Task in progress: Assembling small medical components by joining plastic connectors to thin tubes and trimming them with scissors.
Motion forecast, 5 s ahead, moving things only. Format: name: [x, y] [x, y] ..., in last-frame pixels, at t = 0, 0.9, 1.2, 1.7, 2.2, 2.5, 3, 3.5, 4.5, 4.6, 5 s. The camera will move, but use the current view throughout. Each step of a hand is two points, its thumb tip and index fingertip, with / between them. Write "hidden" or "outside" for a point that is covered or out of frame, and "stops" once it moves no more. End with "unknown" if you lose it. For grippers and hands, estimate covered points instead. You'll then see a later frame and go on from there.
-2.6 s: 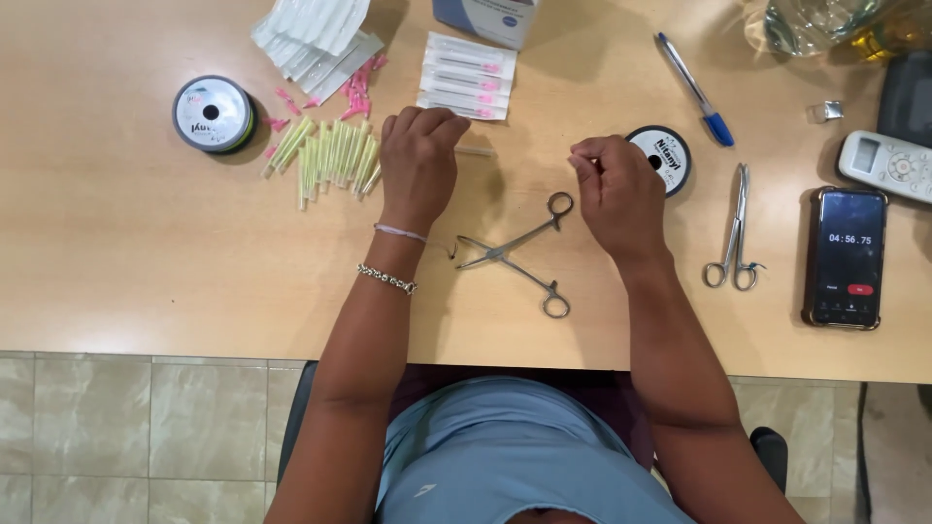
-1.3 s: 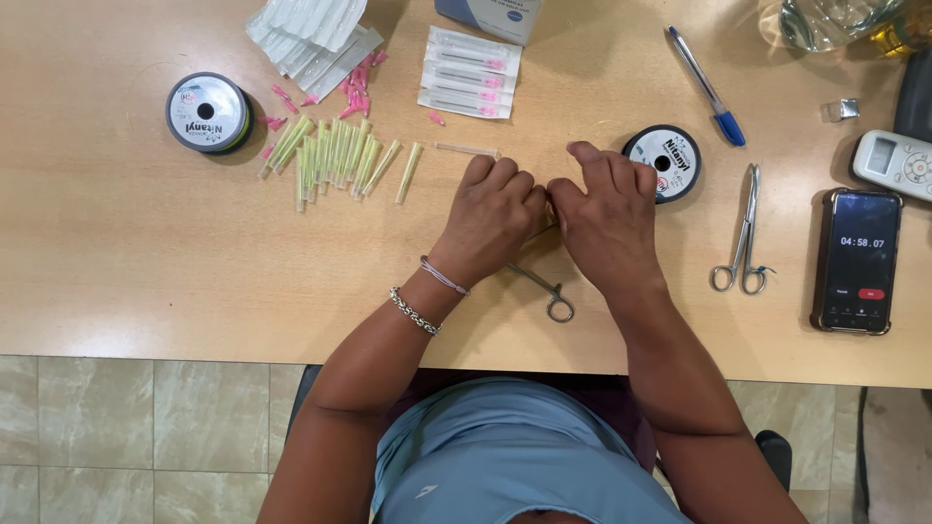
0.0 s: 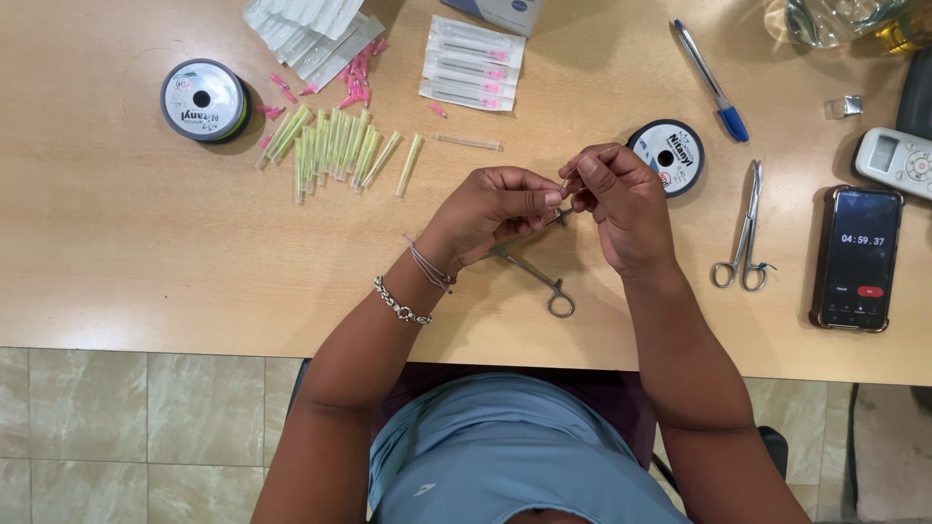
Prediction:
right hand: [584, 157]/[577, 164] [578, 164]/[572, 174] [575, 169]/[571, 176] [581, 164]/[572, 170] [575, 169]/[570, 176] [576, 167]/[567, 171] [578, 165]/[572, 170] stops

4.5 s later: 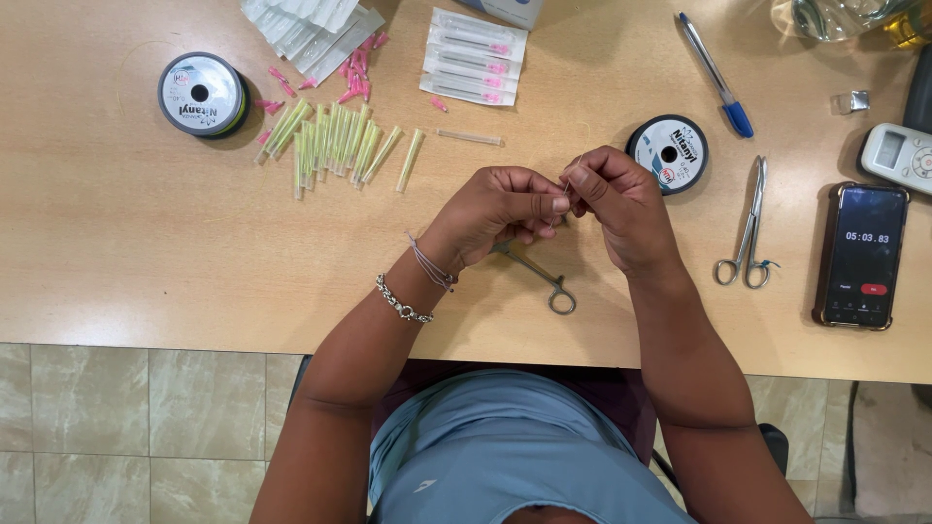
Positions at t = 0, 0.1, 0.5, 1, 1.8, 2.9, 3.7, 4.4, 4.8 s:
steel scissors: [753, 227] [753, 227] [753, 227] [753, 227] [755, 244] [617, 265] [608, 262] [610, 280] [636, 258]
thin metal needle: [566, 191] [566, 191] [567, 191] [568, 200] [642, 231] [612, 207] [609, 201] [605, 196] [614, 197]
left hand: [566, 206]/[564, 200] [566, 206]/[564, 200] [566, 207]/[565, 201] [568, 208]/[566, 201] [645, 215]/[639, 211] [609, 196]/[610, 199] [603, 194]/[605, 195] [599, 189]/[602, 193] [611, 191]/[610, 194]
right hand: [576, 169]/[575, 178] [576, 168]/[576, 177] [580, 163]/[578, 172] [576, 168]/[574, 171] [736, 283]/[764, 267] [555, 298]/[609, 299] [549, 296]/[589, 297] [546, 314]/[585, 301] [594, 300]/[638, 271]

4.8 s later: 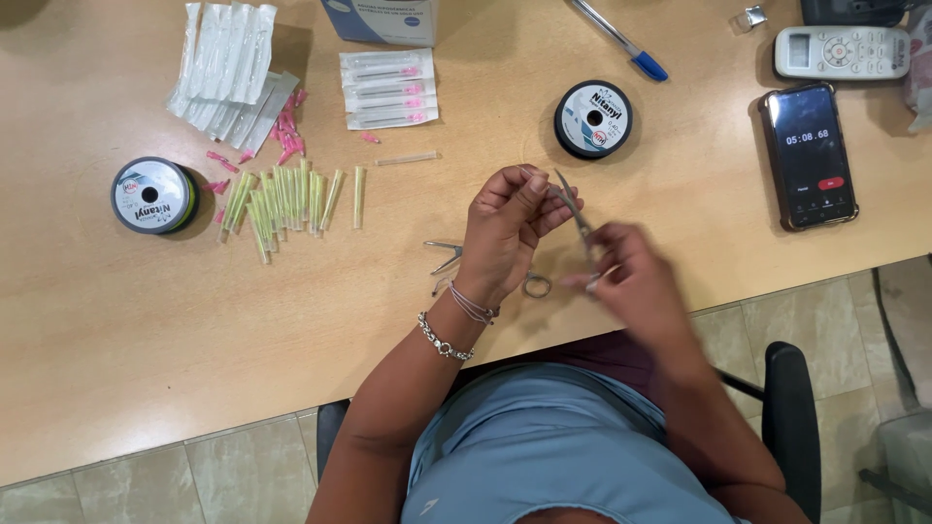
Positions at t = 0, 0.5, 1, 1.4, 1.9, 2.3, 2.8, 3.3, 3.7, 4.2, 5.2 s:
steel scissors: [584, 230] [688, 177] [665, 174] stops
thin metal needle: [545, 180] [533, 183] [490, 189] [493, 187] [496, 190] [494, 191] [496, 191] [497, 191] [497, 190] [484, 192] [417, 157]
left hand: [540, 176]/[540, 179] [527, 180]/[532, 169] [490, 191]/[497, 182] [495, 192]/[497, 187] [496, 191]/[498, 186] [496, 192]/[498, 187] [496, 191]/[498, 188] [498, 192]/[499, 188] [498, 193]/[498, 190] [485, 187]/[488, 182] [418, 161]/[425, 156]
right hand: [564, 280]/[598, 240] [666, 234]/[728, 191] [611, 167]/[625, 155] [485, 156]/[477, 166] [491, 160]/[489, 161] [488, 157]/[489, 159] [490, 155]/[492, 160] [494, 152]/[496, 156] [495, 150]/[496, 154] [502, 132]/[489, 140] [518, 227]/[505, 199]

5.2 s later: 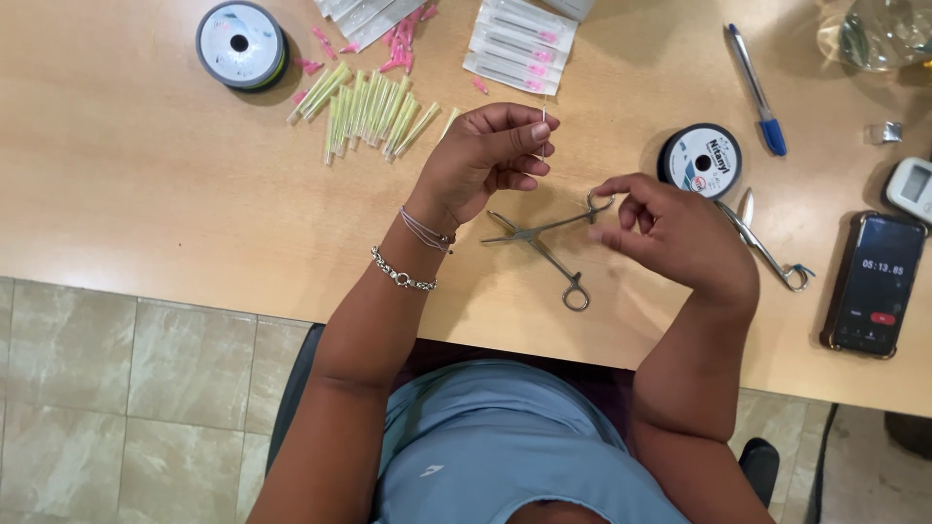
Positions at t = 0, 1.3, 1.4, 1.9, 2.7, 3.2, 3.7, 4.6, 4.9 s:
curved steel forceps: [543, 240] [547, 266] [548, 267] [619, 199] [586, 178] stops
thin metal needle: [543, 122] [549, 130] [550, 131] [554, 132] [572, 150] [574, 155] [573, 154] [569, 146] [570, 143]
left hand: [545, 126]/[548, 125] [550, 125]/[551, 121] [552, 125]/[552, 121] [555, 133]/[559, 126] [568, 154]/[570, 147] [568, 159]/[573, 152] [566, 161]/[572, 151] [558, 157]/[568, 146] [559, 151]/[567, 140]
right hand: [600, 234]/[596, 201] [589, 307]/[588, 252] [599, 305]/[596, 264] [607, 282]/[574, 241] [655, 243]/[554, 240] [660, 245]/[556, 242] [664, 247]/[558, 247] [597, 230]/[576, 250] [588, 223]/[583, 249]

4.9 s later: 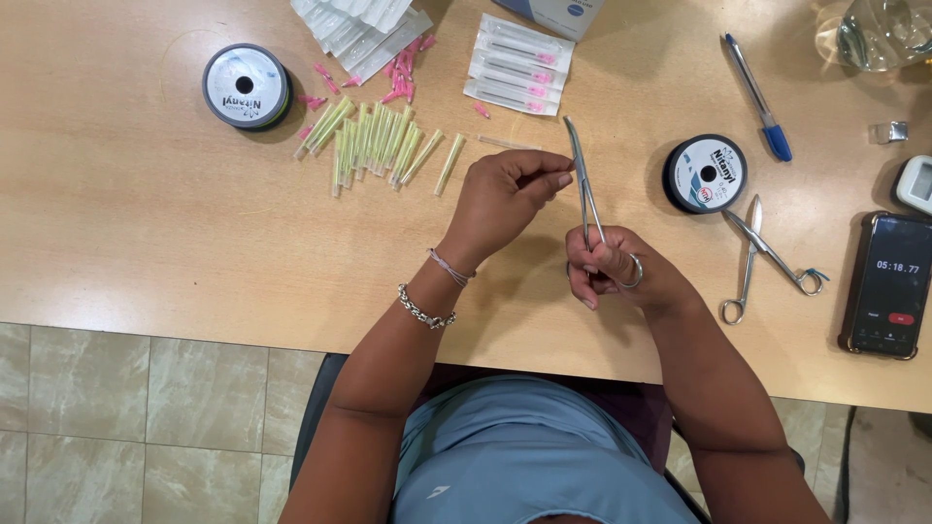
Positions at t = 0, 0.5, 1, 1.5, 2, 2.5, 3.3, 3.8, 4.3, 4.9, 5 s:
curved steel forceps: [587, 201] [597, 199] [578, 219] [603, 199] [598, 201] [593, 197] stops
thin metal needle: [574, 167] [576, 155] [543, 130] [587, 156] [588, 164] [581, 162] [582, 165] [587, 160] [586, 160] [579, 156] [579, 156]
left hand: [564, 176]/[571, 164] [565, 168]/[569, 158] [539, 137]/[540, 128] [578, 174]/[580, 159] [578, 179]/[583, 160] [574, 179]/[578, 159] [577, 177]/[580, 162] [581, 179]/[581, 160] [574, 182]/[577, 160] stops
right hand: [597, 246]/[593, 270] [648, 248]/[572, 259] [629, 287]/[556, 279] [678, 253]/[573, 263] [677, 250]/[577, 266] [653, 243]/[587, 264] [666, 240]/[577, 266] [675, 241]/[574, 263] [667, 241]/[571, 265] [646, 232]/[584, 264] [650, 230]/[584, 263]

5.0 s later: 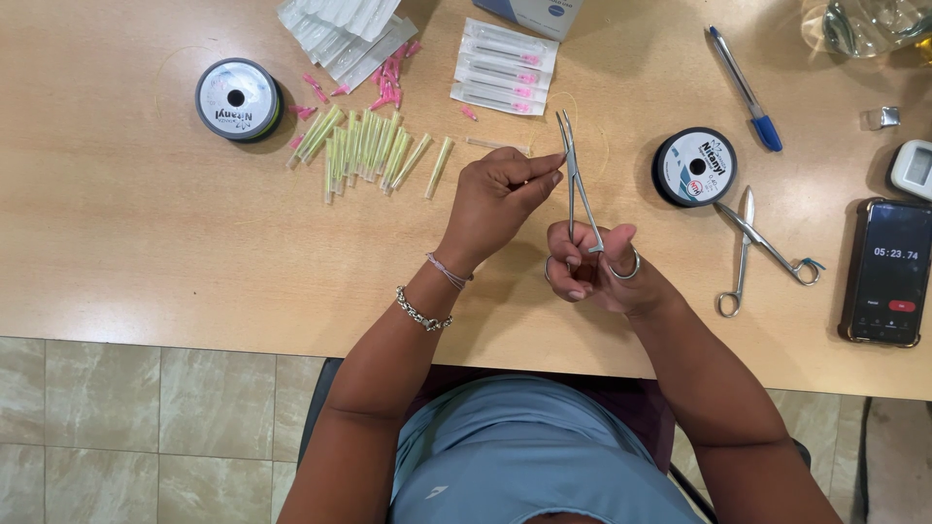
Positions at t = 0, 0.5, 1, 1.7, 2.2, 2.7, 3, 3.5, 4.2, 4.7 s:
curved steel forceps: [577, 195] [577, 193] [576, 208] [567, 212] stops
thin metal needle: [564, 154] [564, 153] [549, 137] [544, 155] stops
left hand: [556, 177]/[558, 156] [555, 177]/[557, 154] [542, 154]/[547, 131] [537, 170]/[543, 149] [531, 174]/[539, 152] [531, 177]/[540, 155] [530, 177]/[538, 154] [530, 178]/[538, 157] [532, 186]/[543, 160] [532, 186]/[543, 160]
right hand: [636, 224]/[574, 260] [631, 230]/[579, 262] [613, 265]/[562, 267] [563, 287]/[577, 283] [556, 282]/[578, 280] stops

